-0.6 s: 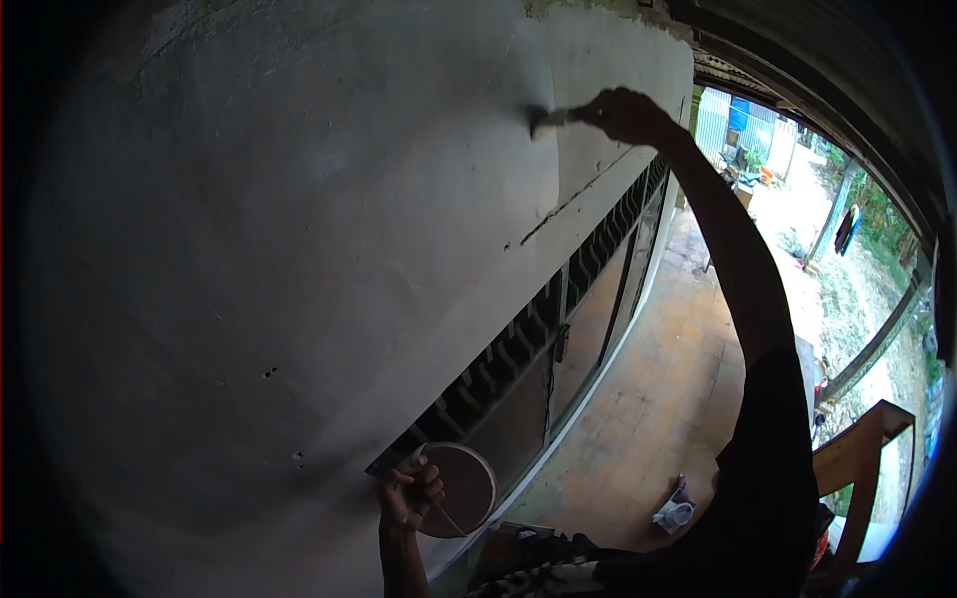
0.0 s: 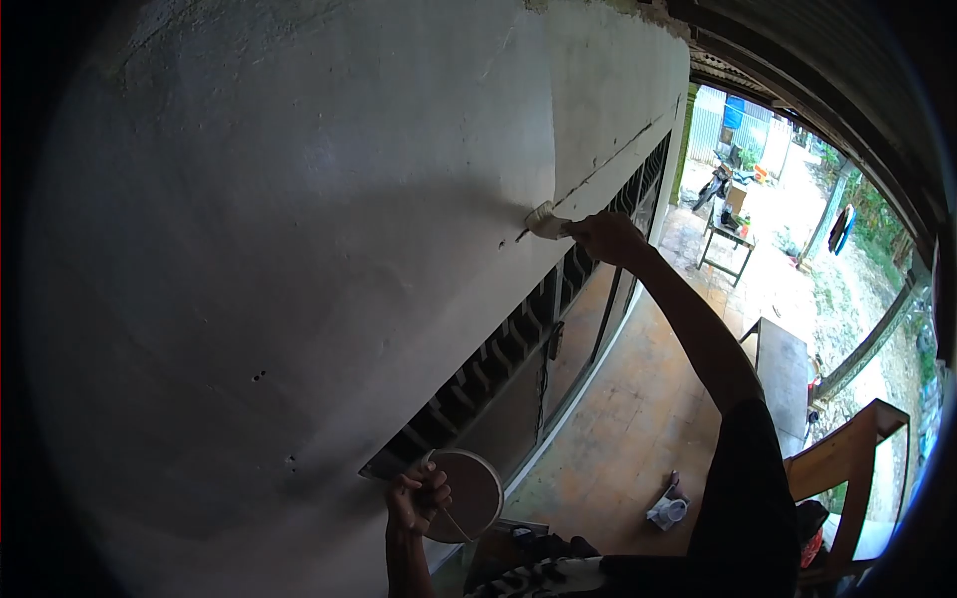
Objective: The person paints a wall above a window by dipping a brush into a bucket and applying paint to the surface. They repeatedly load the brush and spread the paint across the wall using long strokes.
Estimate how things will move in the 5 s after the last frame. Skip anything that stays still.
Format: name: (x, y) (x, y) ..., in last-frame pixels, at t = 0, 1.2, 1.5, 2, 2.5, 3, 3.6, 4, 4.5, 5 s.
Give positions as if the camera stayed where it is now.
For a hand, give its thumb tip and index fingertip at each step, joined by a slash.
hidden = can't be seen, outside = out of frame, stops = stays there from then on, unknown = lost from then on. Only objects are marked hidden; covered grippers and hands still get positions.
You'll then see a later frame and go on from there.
flat paintbrush: (556, 226) (572, 165) (603, 6) (580, 210) (592, 3) (581, 218) (586, 38) (601, 283) (475, 498) (470, 501)
small paint bucket with handle: (459, 496) (463, 497) (458, 493) (461, 484) (471, 485) (454, 493) (438, 507) (428, 521) (418, 532) (418, 535)
left hand: (415, 482)/(431, 470) (414, 481)/(430, 470) (410, 478)/(424, 467) (412, 469)/(427, 460) (417, 471)/(434, 460) (407, 480)/(423, 469) (390, 496)/(407, 484) (388, 513)/(404, 498) stops
right hand: (580, 230)/(571, 225) (590, 163)/(580, 160) (603, 26)/(596, 15) (603, 209)/(590, 206) (593, 23)/(587, 10) (606, 219)/(591, 215) (603, 63)/(602, 56) (617, 306)/(611, 291) (510, 493)/(500, 487) (431, 506)/(412, 495)

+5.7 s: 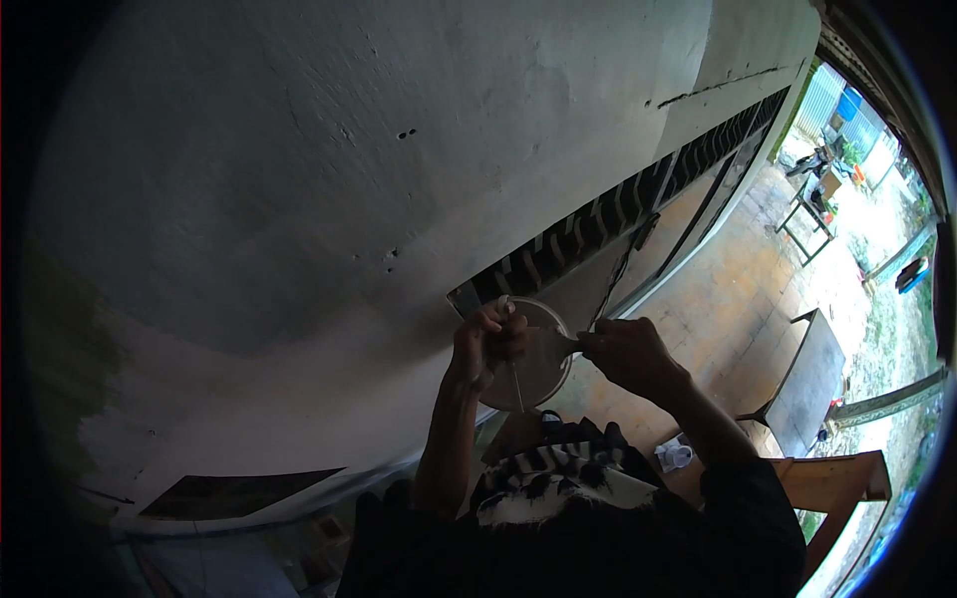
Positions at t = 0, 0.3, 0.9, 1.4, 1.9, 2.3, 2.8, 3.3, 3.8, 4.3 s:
flat paintbrush: (562, 344) (577, 346) (588, 341) (597, 336) (755, 45) outside (739, 12) (724, 87) (728, 80) outside
small paint bucket with handle: (519, 354) (527, 345) (543, 340) (554, 336) (559, 330) (559, 325) (567, 304) (572, 314) (564, 324) (555, 326)
left hand: (496, 321)/(507, 313) (505, 314)/(521, 305) (518, 311)/(529, 303) (519, 307)/(532, 300) (517, 303)/(537, 298) (514, 299)/(529, 293) (521, 281)/(539, 279) (524, 289)/(540, 287) (516, 302)/(530, 296) (507, 302)/(526, 295)
right hand: (590, 354)/(584, 347) (617, 359)/(605, 348) (625, 355)/(612, 343) (618, 353)/(617, 340) (768, 77)/(769, 56) outside (754, 30)/(749, 20) (740, 100)/(733, 93) (743, 82)/(743, 80) outside

